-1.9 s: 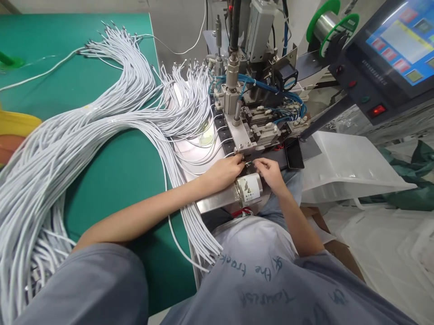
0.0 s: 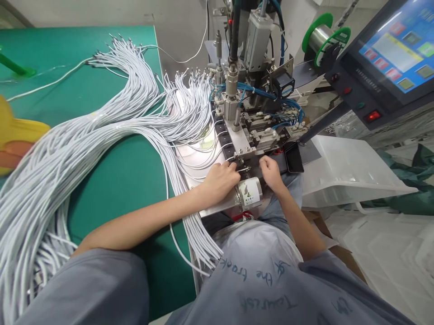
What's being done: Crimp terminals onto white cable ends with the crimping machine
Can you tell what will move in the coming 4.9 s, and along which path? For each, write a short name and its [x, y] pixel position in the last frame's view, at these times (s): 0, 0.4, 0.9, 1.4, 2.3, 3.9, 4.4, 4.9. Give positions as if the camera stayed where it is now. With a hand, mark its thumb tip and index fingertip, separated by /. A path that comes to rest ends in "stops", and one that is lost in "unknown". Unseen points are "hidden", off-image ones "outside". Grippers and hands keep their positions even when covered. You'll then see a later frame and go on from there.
white cable: [241, 171] [227, 162] [219, 165] stops
thick bunch of white cables: [190, 113] [190, 113] [186, 110] [176, 100] [176, 95] [178, 101] [168, 92] [156, 80]
left hand: [227, 175]/[228, 180] [219, 163]/[222, 164] [206, 127]/[196, 108] [191, 108]/[183, 94] [194, 107]/[189, 99] [194, 103]/[190, 97] unknown
right hand: [259, 160]/[261, 168] [243, 186]/[242, 193] [238, 187]/[237, 194] [181, 238]/[168, 219] [177, 241]/[169, 217] [178, 240]/[169, 218] [179, 239]/[170, 218] [180, 244]/[170, 221]

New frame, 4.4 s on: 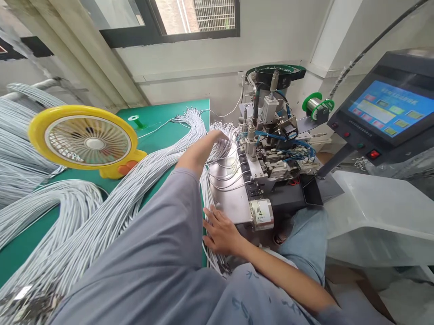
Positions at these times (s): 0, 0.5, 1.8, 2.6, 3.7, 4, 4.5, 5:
thick bunch of white cables: [214, 135] [209, 130] [201, 138] stops
small bunch of white cables: hidden hidden [221, 123] [227, 140] [240, 153] [239, 154] [241, 150] [244, 148]
right hand: [204, 238]/[201, 220] [204, 242]/[200, 223] [204, 241]/[200, 223] [209, 234]/[204, 222] [258, 151]/[256, 159] [240, 155]/[240, 152] [255, 148]/[251, 147] [259, 148]/[255, 146]

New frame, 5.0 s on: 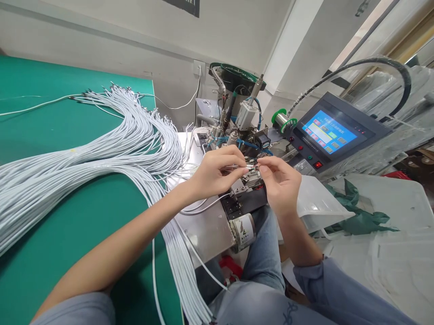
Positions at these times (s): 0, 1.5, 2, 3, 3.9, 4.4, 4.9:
small bunch of white cables: [243, 166] [239, 163] [240, 159] [238, 160] [239, 161] [184, 130] [178, 150]
left hand: [249, 170]/[247, 174] [243, 166]/[248, 165] [247, 163]/[248, 162] [238, 172]/[236, 172] [237, 171]/[231, 175] [194, 114]/[183, 112] [194, 162]/[183, 138]
right hand: [262, 166]/[257, 164] [252, 168]/[255, 166] [253, 170]/[254, 165] [244, 169]/[250, 161] [246, 169]/[249, 165] [220, 228]/[212, 226] [215, 250]/[204, 252]

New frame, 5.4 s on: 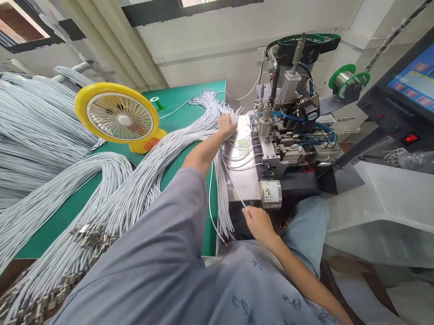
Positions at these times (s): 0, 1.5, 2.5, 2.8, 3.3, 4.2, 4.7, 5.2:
white cable: [243, 203] [277, 171] [274, 170] [272, 171] [271, 171] [259, 165] [261, 165] [250, 168]
white cable: hidden hidden hidden hidden hidden hidden [233, 208] [243, 187]
left hand: [236, 120]/[230, 113] [272, 170]/[277, 174] [265, 172]/[266, 175] [261, 172]/[266, 173] [259, 173]/[270, 172] [254, 168]/[255, 172] [256, 170]/[257, 174] [284, 199]/[284, 198]
right hand: [245, 209]/[246, 218] [279, 170]/[276, 173] [280, 170]/[276, 173] [275, 170]/[274, 173] [274, 170]/[274, 175] [271, 182]/[268, 188] [232, 210]/[233, 214] [259, 200]/[252, 197]

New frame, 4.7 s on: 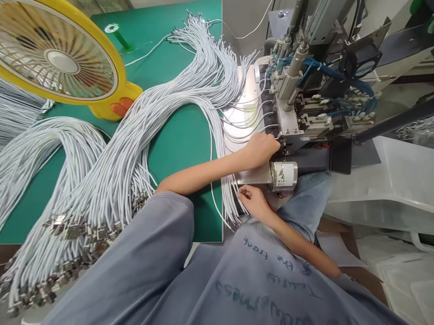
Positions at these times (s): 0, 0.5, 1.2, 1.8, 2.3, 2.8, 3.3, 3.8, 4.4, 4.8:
white cable: [275, 141] [261, 145] [261, 145] hidden hidden hidden hidden hidden hidden hidden
white cable: [238, 190] [252, 168] [302, 138] [300, 138] [299, 138] [296, 142] [290, 147] stops
left hand: [268, 147]/[268, 152] [307, 187]/[303, 183] [292, 142]/[296, 146] [289, 143]/[291, 147] [290, 143]/[287, 148] [286, 144]/[283, 149] [275, 150]/[277, 153] [274, 150]/[282, 151] [274, 150]/[280, 152] [274, 150]/[279, 153]
right hand: [238, 193]/[238, 196] [270, 184]/[262, 180] [298, 139]/[296, 144] [299, 140]/[294, 144] [299, 140]/[293, 143] [297, 143]/[293, 151] [293, 149]/[290, 151] [289, 147]/[288, 152] stops

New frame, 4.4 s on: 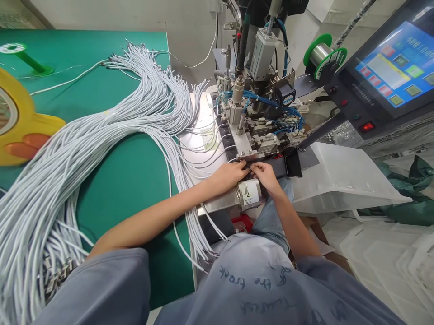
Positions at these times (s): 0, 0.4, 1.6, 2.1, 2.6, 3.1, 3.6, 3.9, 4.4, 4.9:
white cable: [248, 169] [248, 168] [232, 164] [222, 167] [222, 167] hidden hidden hidden hidden hidden
white cable: hidden hidden [217, 223] [216, 194] [259, 173] [258, 171] [256, 172] [255, 172] [250, 168] [249, 169]
left hand: [237, 173]/[245, 172] [238, 172]/[243, 173] [225, 167]/[226, 171] [267, 205]/[262, 206] [254, 175]/[257, 178] [251, 173]/[256, 176] [252, 173]/[252, 177] [247, 170]/[246, 175] [237, 173]/[240, 175] [237, 173]/[244, 173]
right hand: [249, 165]/[251, 169] [251, 167]/[251, 169] [222, 220]/[222, 223] [241, 207]/[236, 200] [264, 174]/[263, 171] [261, 172]/[256, 171] [260, 170]/[256, 176] [258, 171]/[260, 181] [259, 167]/[254, 171] [252, 167]/[252, 171]

